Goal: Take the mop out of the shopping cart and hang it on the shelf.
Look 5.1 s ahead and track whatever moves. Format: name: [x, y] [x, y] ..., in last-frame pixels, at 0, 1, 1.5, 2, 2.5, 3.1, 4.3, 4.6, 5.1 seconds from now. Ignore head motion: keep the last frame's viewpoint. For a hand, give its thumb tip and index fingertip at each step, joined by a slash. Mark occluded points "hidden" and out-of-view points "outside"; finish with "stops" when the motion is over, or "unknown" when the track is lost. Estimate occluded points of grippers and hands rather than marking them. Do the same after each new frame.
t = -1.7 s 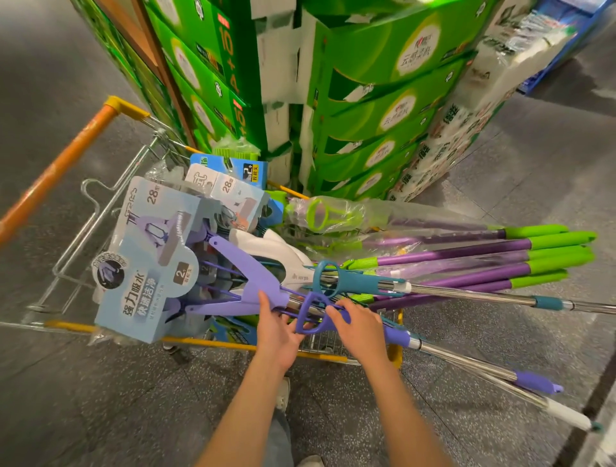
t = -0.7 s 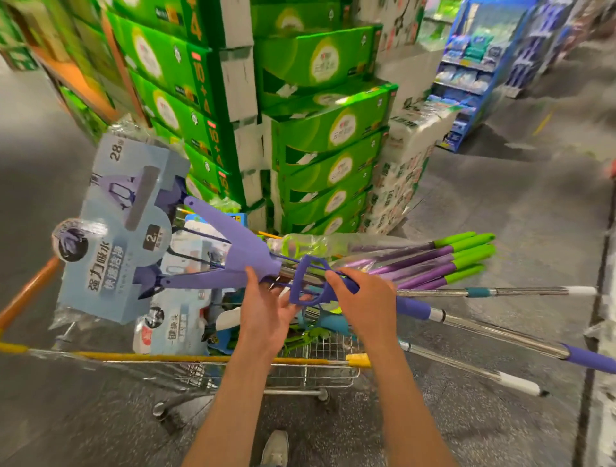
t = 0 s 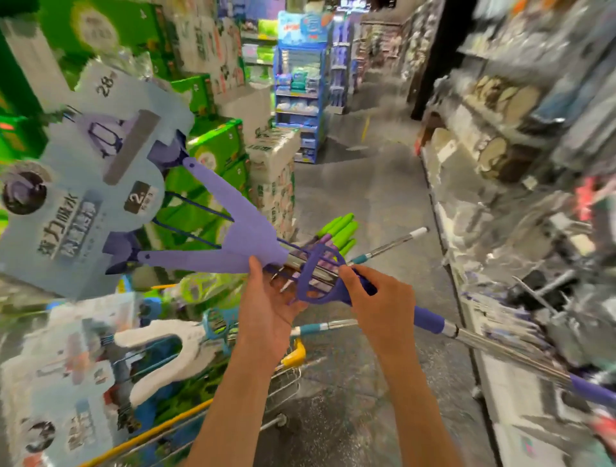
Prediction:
purple sponge mop: [342, 282] outside hidden hidden hidden hidden hidden hidden hidden
left hand: [259, 258]/[288, 256] [568, 447]/outside unknown
right hand: [348, 264]/[343, 272] outside unknown

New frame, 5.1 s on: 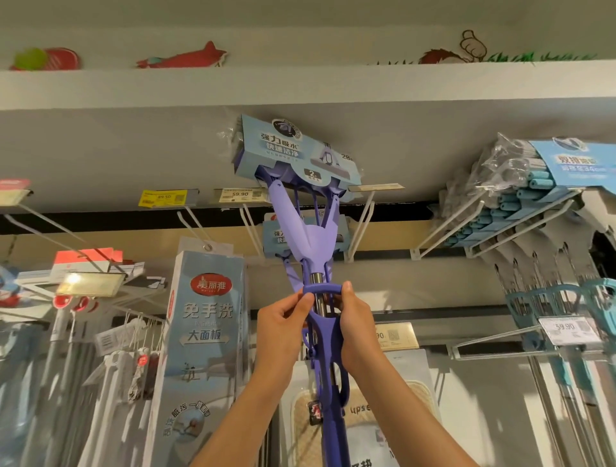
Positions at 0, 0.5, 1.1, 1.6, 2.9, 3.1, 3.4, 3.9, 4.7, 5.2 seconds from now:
purple sponge mop: [325, 332] [321, 338] [305, 338] [307, 332] [320, 350] [318, 356] [319, 358] [326, 357] stops
left hand: [309, 295]/[317, 289] [313, 300]/[312, 290] [287, 304]/[302, 311] [287, 304]/[285, 282] [299, 320]/[305, 312] [298, 326]/[304, 319] [299, 329]/[307, 321] [306, 330]/[311, 321] [305, 327]/[317, 328] [291, 390]/[286, 371]
right hand: [347, 284]/[323, 299] [340, 294]/[318, 305] [325, 296]/[305, 309] [320, 288]/[311, 287] [326, 314]/[317, 309] [324, 321]/[315, 315] [325, 323]/[319, 315] [331, 322]/[326, 315] [328, 333]/[330, 331] [323, 385]/[317, 370]

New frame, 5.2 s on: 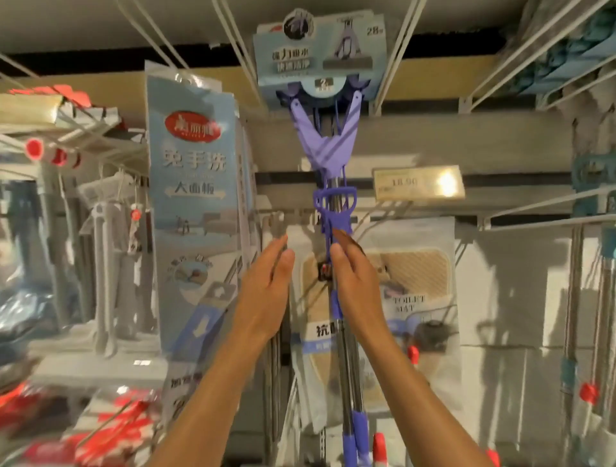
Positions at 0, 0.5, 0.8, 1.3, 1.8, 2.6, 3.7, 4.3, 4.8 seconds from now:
left hand: [291, 247]/[287, 231] outside/[122, 427] unknown
right hand: [330, 244]/[324, 231] outside/[243, 379] unknown

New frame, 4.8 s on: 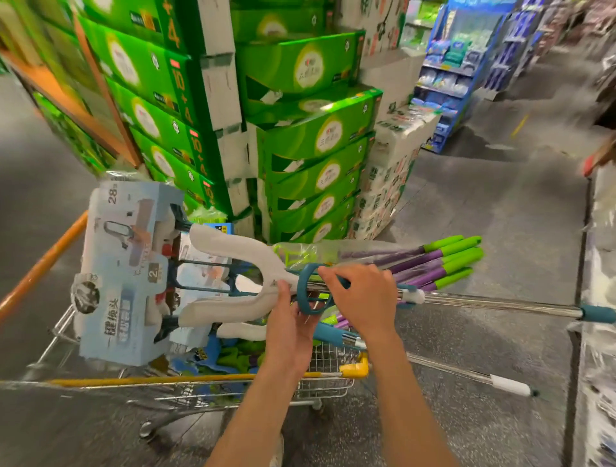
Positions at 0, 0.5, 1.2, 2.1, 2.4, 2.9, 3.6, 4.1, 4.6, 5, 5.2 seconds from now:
white and teal sponge mop: [342, 292] [401, 324] outside hidden hidden hidden hidden hidden hidden hidden hidden
left hand: [284, 281]/[304, 282] [349, 305]/[356, 297] [449, 428]/[452, 399] unknown
right hand: [322, 265]/[330, 282] [392, 293]/[387, 309] [527, 441]/[473, 430] unknown

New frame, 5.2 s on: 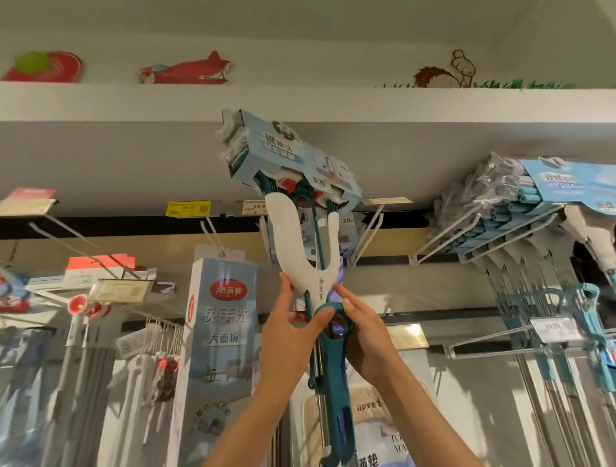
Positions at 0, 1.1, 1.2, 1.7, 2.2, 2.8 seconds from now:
white and teal sponge mop: [332, 354] [358, 353] [362, 351] [347, 359] [349, 348] [334, 356]
left hand: [333, 307]/[288, 266] [360, 309]/[320, 268] [363, 308]/[321, 267] [349, 317]/[310, 282] [356, 310]/[307, 263] [333, 310]/[295, 273]
right hand: [340, 301]/[330, 286] [362, 304]/[346, 294] [364, 304]/[348, 295] [352, 311]/[342, 296] [357, 297]/[342, 284] [341, 303]/[332, 290]

